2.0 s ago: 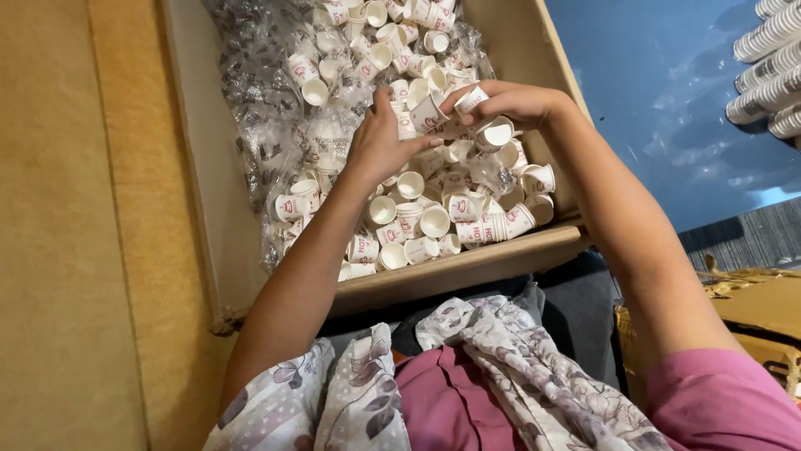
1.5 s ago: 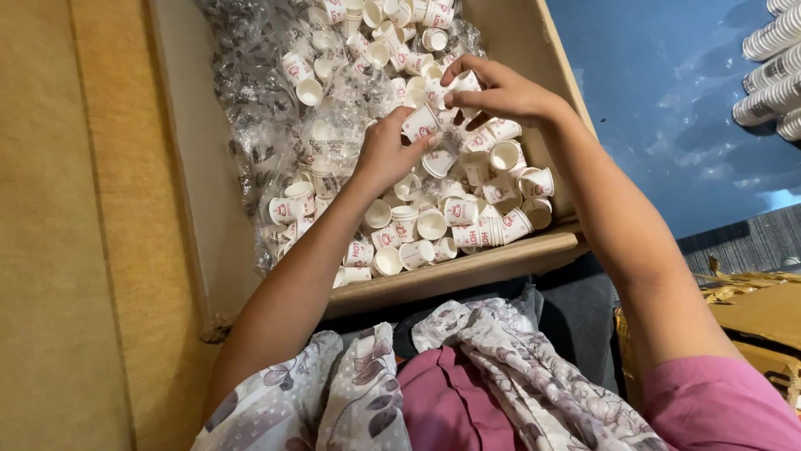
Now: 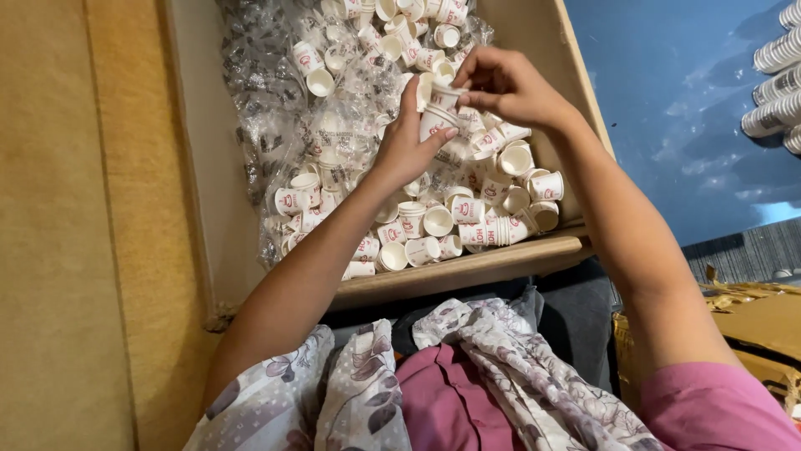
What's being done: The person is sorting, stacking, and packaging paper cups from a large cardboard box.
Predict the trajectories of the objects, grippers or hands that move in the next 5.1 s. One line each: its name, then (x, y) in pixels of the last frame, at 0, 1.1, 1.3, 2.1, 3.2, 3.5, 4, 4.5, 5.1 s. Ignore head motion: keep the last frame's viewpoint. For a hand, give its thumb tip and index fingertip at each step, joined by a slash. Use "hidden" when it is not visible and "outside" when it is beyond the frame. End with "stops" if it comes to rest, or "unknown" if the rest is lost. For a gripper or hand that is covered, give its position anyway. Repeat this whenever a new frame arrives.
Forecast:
stack of white paper cups: (437, 123) (441, 115) (444, 109) (436, 107) (439, 110) (437, 96) (438, 110) (434, 102) (442, 109)
left hand: (451, 131)/(415, 75) (449, 133)/(443, 75) (446, 129)/(442, 72) (443, 125)/(434, 73) (448, 125)/(432, 80) (442, 117)/(415, 69) (449, 126)/(439, 76) (445, 116)/(405, 62) (465, 128)/(432, 105)
right hand: (462, 92)/(463, 78) (482, 72)/(453, 43) (476, 105)/(446, 81) (460, 102)/(459, 82) (472, 52)/(483, 49) (464, 70)/(475, 67) (470, 55)/(482, 30) (452, 80)/(451, 34) (457, 76)/(456, 41)

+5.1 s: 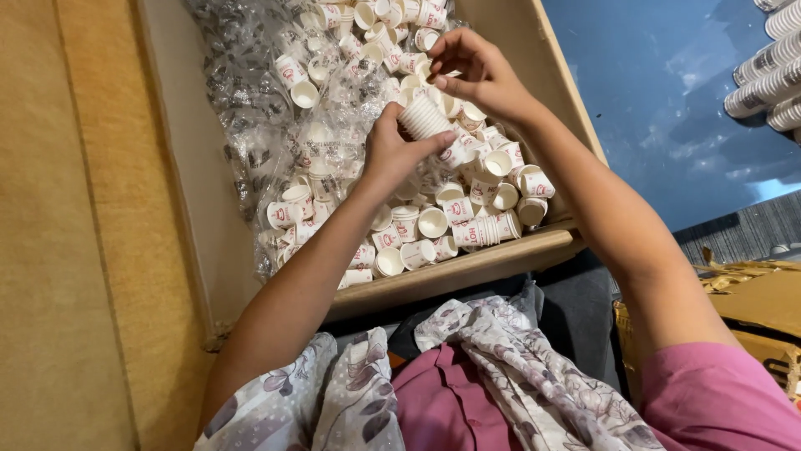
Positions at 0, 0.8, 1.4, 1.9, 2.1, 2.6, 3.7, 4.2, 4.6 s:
stack of white paper cups: (425, 121) (408, 101) (418, 95) (435, 120) (427, 132) (427, 134) (444, 129) (432, 122) (435, 128)
left hand: (450, 139)/(416, 118) (420, 101)/(409, 97) (378, 84)/(401, 91) (446, 123)/(423, 101) (436, 112)/(441, 124) (434, 114)/(437, 123) (449, 120)/(447, 132) (437, 106)/(434, 100) (441, 111)/(442, 111)
right hand: (437, 89)/(435, 56) (447, 97)/(451, 49) (440, 100)/(439, 45) (445, 98)/(429, 73) (442, 91)/(428, 87) (436, 210)/(425, 190) (463, 107)/(466, 80) (470, 163)/(471, 150) (460, 187)/(456, 162)

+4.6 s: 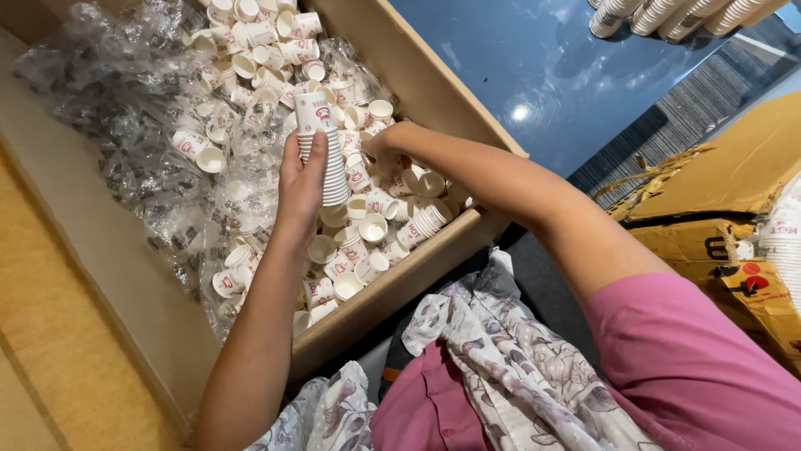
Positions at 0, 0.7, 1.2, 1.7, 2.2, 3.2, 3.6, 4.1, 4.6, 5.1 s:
stack of white paper cups: (323, 150) (305, 156) (288, 161) (294, 166) (282, 153) (293, 153) (285, 137) (284, 140) (300, 151) (278, 135)
left hand: (318, 133)/(325, 131) (319, 136)/(321, 129) (316, 136)/(319, 130) (328, 140)/(324, 130) (316, 136)/(293, 113) (328, 142)/(305, 117) (323, 139)/(297, 114) (319, 138)/(293, 112) (332, 145)/(312, 121) (307, 133)/(290, 113)
right hand: (390, 188)/(379, 164) (348, 131)/(331, 95) (333, 69)/(313, 59) (320, 43)/(308, 97) (343, 118)/(350, 119) (333, 38)/(312, 53) (317, 82)/(294, 100) (359, 114)/(351, 106) (333, 56)/(336, 60) (330, 34)/(319, 31)

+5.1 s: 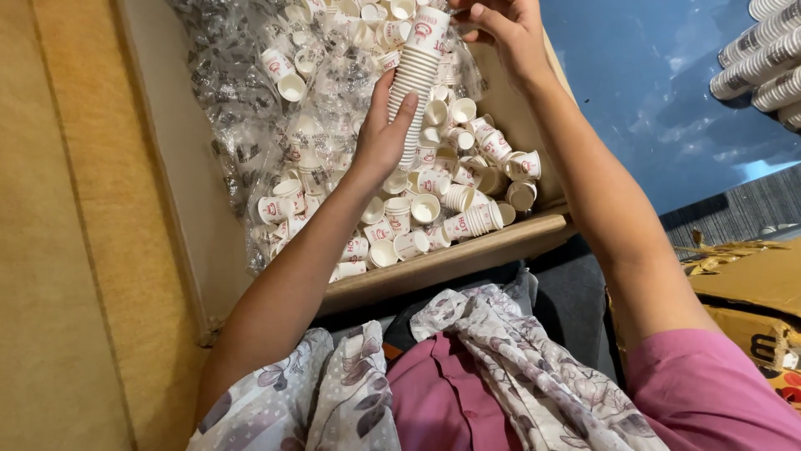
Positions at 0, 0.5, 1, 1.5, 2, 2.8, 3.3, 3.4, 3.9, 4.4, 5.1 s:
stack of white paper cups: (416, 83) (418, 84) (431, 102) (398, 68) (546, 20) (692, 104) stops
clear printed plastic sleeve: hidden hidden hidden hidden hidden (523, 70) (541, 132) (537, 132) (603, 228) (616, 219) (652, 139)
left hand: (413, 95)/(399, 69) (414, 96)/(401, 71) (432, 120)/(416, 87) (403, 82)/(379, 55) (419, 146)/(402, 113) (431, 103)/(433, 70) (461, 131)/(465, 103) (464, 134)/(469, 106) (571, 166)/(570, 106) (610, 137)/(612, 135) (622, 89)/(641, 72)
right hand: (476, 6)/outside (431, 101)/(437, 102) (470, 9)/(450, 33) (422, 111)/(401, 33) (515, 73)/(516, 18) (641, 151)/(683, 120) (699, 138)/(652, 117) (634, 138)/(632, 121) (635, 148)/(620, 150) (664, 131)/(652, 133) (674, 109)/(695, 89)

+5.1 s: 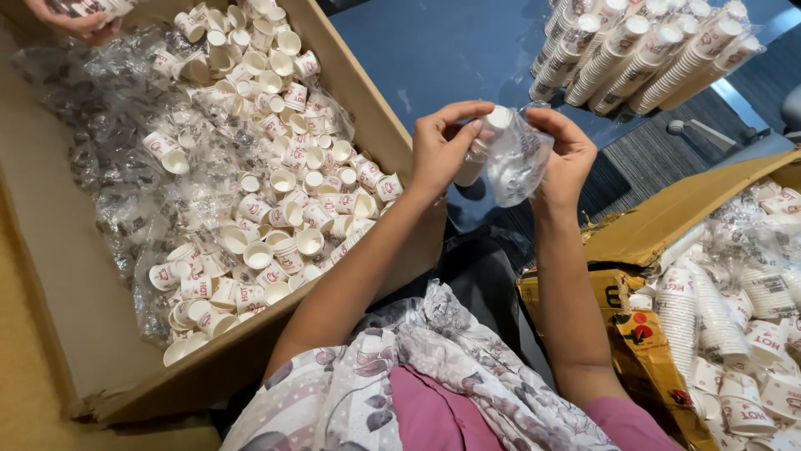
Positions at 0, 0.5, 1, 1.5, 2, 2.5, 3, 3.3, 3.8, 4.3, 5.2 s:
stack of white paper cups: (483, 144) (483, 144) (515, 155) (554, 239) (528, 260) (562, 285) (547, 278) (536, 289) (518, 311) (528, 290) (516, 296)
clear printed plastic sleeve: (516, 157) (492, 68) (515, 135) (542, 240) (515, 260) (543, 284) (523, 279) (511, 286) (501, 309) (512, 288) (504, 298)
left hand: (479, 122)/(488, 106) (459, 126)/(471, 110) (475, 185)/(477, 182) (484, 215)/(485, 204) (485, 219)/(492, 201) (491, 212)/(514, 193) (517, 217)/(526, 208) (517, 217)/(515, 234) (534, 257)/(513, 270) (486, 207)/(494, 230) (507, 220)/(506, 223)
right hand: (522, 130)/(532, 111) (508, 133)/(512, 118) (506, 172)/(505, 161) (515, 202)/(512, 196) (508, 214)/(499, 211) (537, 212)/(535, 203) (544, 210)/(553, 207) (544, 208)/(536, 210) (523, 199)/(519, 218) (515, 211)/(512, 213) (517, 216)/(530, 205)

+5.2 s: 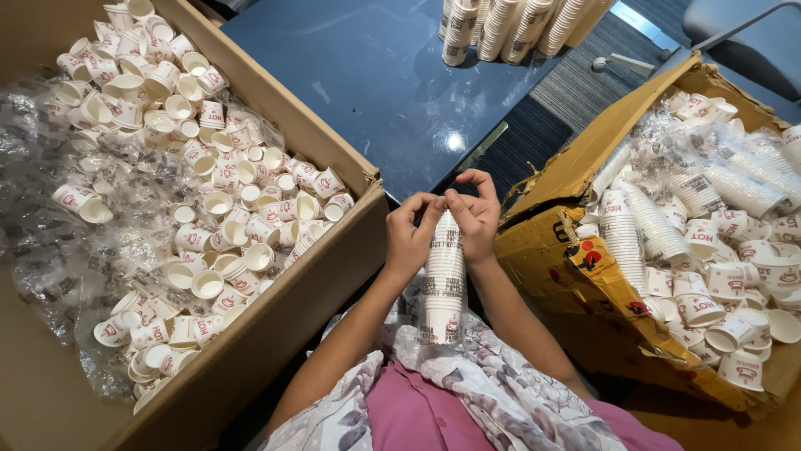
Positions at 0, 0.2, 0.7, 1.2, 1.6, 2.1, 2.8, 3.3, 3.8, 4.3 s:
stack of white paper cups: (444, 276) (448, 279) (449, 241) (521, 132) (482, 43) (450, 53) stops
clear printed plastic sleeve: (444, 278) (448, 282) (453, 243) (523, 133) (482, 43) (450, 53) stops
short stack of white paper cups: hidden hidden hidden hidden hidden hidden hidden (237, 215) (218, 215) (204, 216)
left hand: (441, 199)/(442, 202) (445, 200)/(440, 218) (393, 180)/(410, 199) (413, 190)/(427, 192) (294, 206)/(307, 208) (205, 231)/(192, 226) (259, 277)/(243, 252) (240, 232)/(221, 213) (191, 206)/(202, 199) (198, 205)/(193, 202)
right hand: (451, 193)/(461, 179) (451, 195)/(459, 179) (417, 216)/(436, 191) (477, 129)/(506, 119) (459, 84)/(487, 75) (410, 136)/(422, 103) (319, 259)/(321, 236) (277, 227)/(246, 201) (222, 234)/(199, 189) (294, 273)/(273, 260)

